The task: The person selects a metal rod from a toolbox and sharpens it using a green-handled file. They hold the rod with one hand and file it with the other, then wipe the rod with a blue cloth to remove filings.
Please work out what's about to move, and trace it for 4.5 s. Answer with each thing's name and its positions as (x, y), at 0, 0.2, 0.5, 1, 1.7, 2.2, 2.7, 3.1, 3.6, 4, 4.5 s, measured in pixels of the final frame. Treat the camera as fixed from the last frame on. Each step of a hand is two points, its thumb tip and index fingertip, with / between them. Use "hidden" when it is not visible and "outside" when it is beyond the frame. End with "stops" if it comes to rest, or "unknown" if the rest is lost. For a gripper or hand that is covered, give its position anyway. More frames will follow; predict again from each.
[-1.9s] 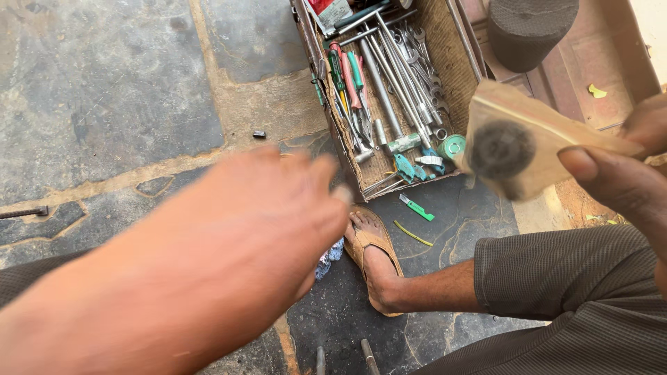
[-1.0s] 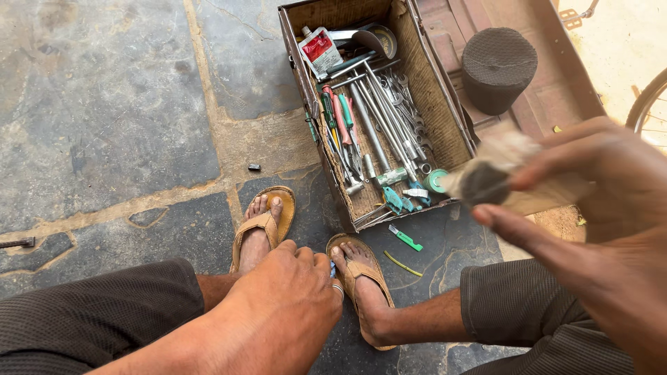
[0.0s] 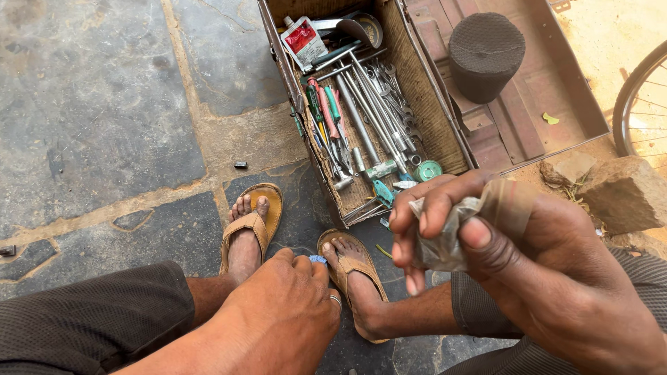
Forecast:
small clear plastic bag with a dark round part: (453, 229) (479, 218) (491, 219) (457, 206) (435, 198) (380, 190) (346, 197) (344, 204) stops
left hand: (310, 334)/(301, 310) (313, 334)/(307, 311) (313, 331)/(305, 312) (316, 329)/(307, 311) (331, 374)/(332, 353) (269, 215)/(254, 208) (272, 221)/(268, 196) (257, 215)/(247, 204) (260, 215)/(247, 204) (265, 216)/(259, 200) (260, 211)/(243, 208)
right hand: (466, 226)/(425, 234) (485, 208)/(464, 229) (518, 206)/(487, 243) (614, 181)/(602, 275) (425, 234)/(410, 205) (391, 204)/(375, 191) (361, 202)/(351, 197) (363, 194)/(356, 196) (338, 191)/(339, 194) (334, 195)/(334, 197) (334, 197)/(333, 196)

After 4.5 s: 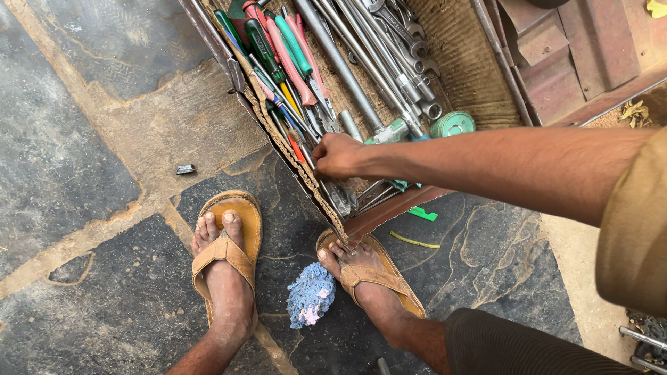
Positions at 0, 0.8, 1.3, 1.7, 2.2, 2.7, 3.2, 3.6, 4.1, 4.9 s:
long screwdriver with translucent green handle: (273, 102) (308, 164) (338, 225) (171, 349) outside outside outside outside outside outside
right hand: (322, 174)/(319, 171) (331, 190)/(325, 185) (361, 251)/(353, 261) outside (269, 373)/(237, 369) (277, 369)/(258, 351) outside/(264, 373) outside/(291, 360) (341, 309)/(336, 314) (406, 166)/(402, 154)

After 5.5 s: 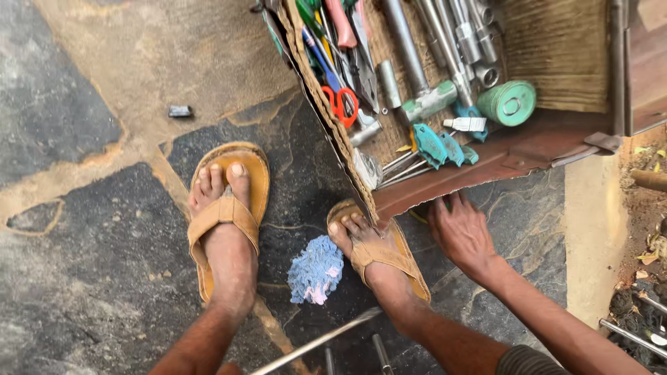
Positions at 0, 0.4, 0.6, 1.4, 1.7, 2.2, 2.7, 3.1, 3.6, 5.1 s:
long screwdriver with translucent green handle: (281, 361) (299, 218) (291, 202) (292, 195) stops
small flat green-handled blade: (457, 220) (448, 238) (444, 246) (403, 177) (396, 174) (394, 165) (399, 162) (396, 175) (394, 168) (380, 168)
left hand: (279, 279)/(289, 251) (288, 231)/(296, 214) (283, 217)/(295, 193) (283, 210)/(294, 190) (282, 210)/(294, 187) (282, 208)/(294, 186) (281, 209)/(295, 190) (280, 209)/(295, 187) (282, 208)/(291, 192) (288, 200)/(297, 183)
right hand: (436, 214)/(445, 199) (466, 208)/(477, 194) (448, 248)/(455, 233) (402, 177)/(404, 150) (398, 182)/(400, 150) (405, 184)/(401, 154) (409, 176)/(404, 148) (403, 182)/(403, 152) (399, 179)/(397, 150) (393, 180)/(386, 154)

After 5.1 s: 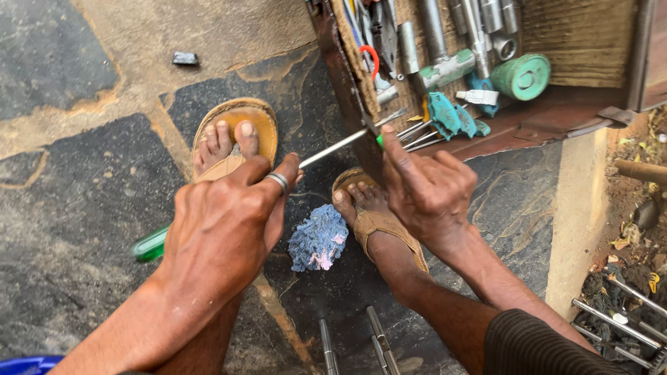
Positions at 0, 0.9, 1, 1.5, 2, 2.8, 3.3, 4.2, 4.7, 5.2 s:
small flat green-handled blade: (381, 144) (404, 144) (402, 141) (401, 142) (411, 141) (418, 134) (419, 132) (403, 140) (408, 138) (432, 135)
left hand: (282, 184)/(290, 163) (282, 186)/(290, 166) (287, 185)/(284, 179) (286, 185)/(288, 168) (280, 187)/(284, 172) (280, 184)/(285, 169) (283, 180)/(282, 172) (281, 180)/(292, 165) stops
right hand: (392, 155)/(388, 128) (404, 151)/(407, 122) (404, 149)/(407, 120) (402, 151)/(404, 124) (409, 147)/(411, 120) (412, 139)/(411, 115) (412, 137)/(411, 116) (400, 145)/(400, 120) (407, 142)/(408, 120) (429, 138)/(430, 117)

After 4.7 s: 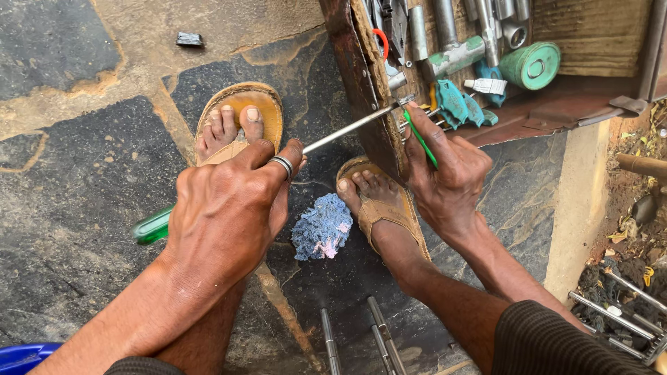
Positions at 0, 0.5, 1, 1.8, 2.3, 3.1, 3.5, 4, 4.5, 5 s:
small flat green-handled blade: (413, 127) (437, 125) (426, 118) (407, 136) (417, 128) (451, 107) (423, 116) (435, 113) (420, 117) (418, 113)
left hand: (286, 168)/(285, 160) (283, 173)/(290, 158) (285, 168)/(288, 158) (284, 174)/(287, 166) (282, 175)/(286, 164) (269, 175)/(283, 151) (270, 182)/(289, 167) (267, 178)/(290, 162) (283, 175)/(290, 166) (267, 176)/(291, 150)
right hand: (411, 132)/(413, 109) (434, 127)/(436, 106) (420, 129)/(422, 104) (407, 139)/(409, 116) (418, 130)/(418, 109) (450, 111)/(447, 94) (422, 124)/(422, 106) (430, 120)/(425, 103) (422, 121)/(419, 105) (421, 126)/(419, 106)

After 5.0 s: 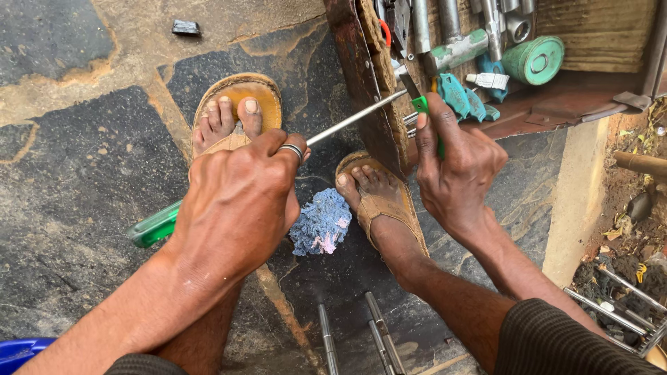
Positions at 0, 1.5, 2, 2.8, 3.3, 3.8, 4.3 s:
long screwdriver with translucent green handle: (281, 158) (283, 159) (282, 163) (299, 169) (305, 163) (299, 165) (296, 169)
small flat green-handled blade: (421, 108) (422, 112) (451, 97) (441, 99) (436, 110) (421, 117) (413, 125)
left hand: (267, 169)/(292, 143) (273, 177)/(296, 140) (277, 168)/(283, 156) (284, 180)/(295, 185) (297, 175)/(292, 176) (289, 177)/(292, 175) (289, 177)/(291, 185)
right hand: (424, 122)/(422, 101) (423, 116)/(422, 97) (451, 98)/(450, 85) (444, 95)/(440, 89) (431, 124)/(432, 103) (420, 127)/(424, 99) (410, 133)/(416, 106)

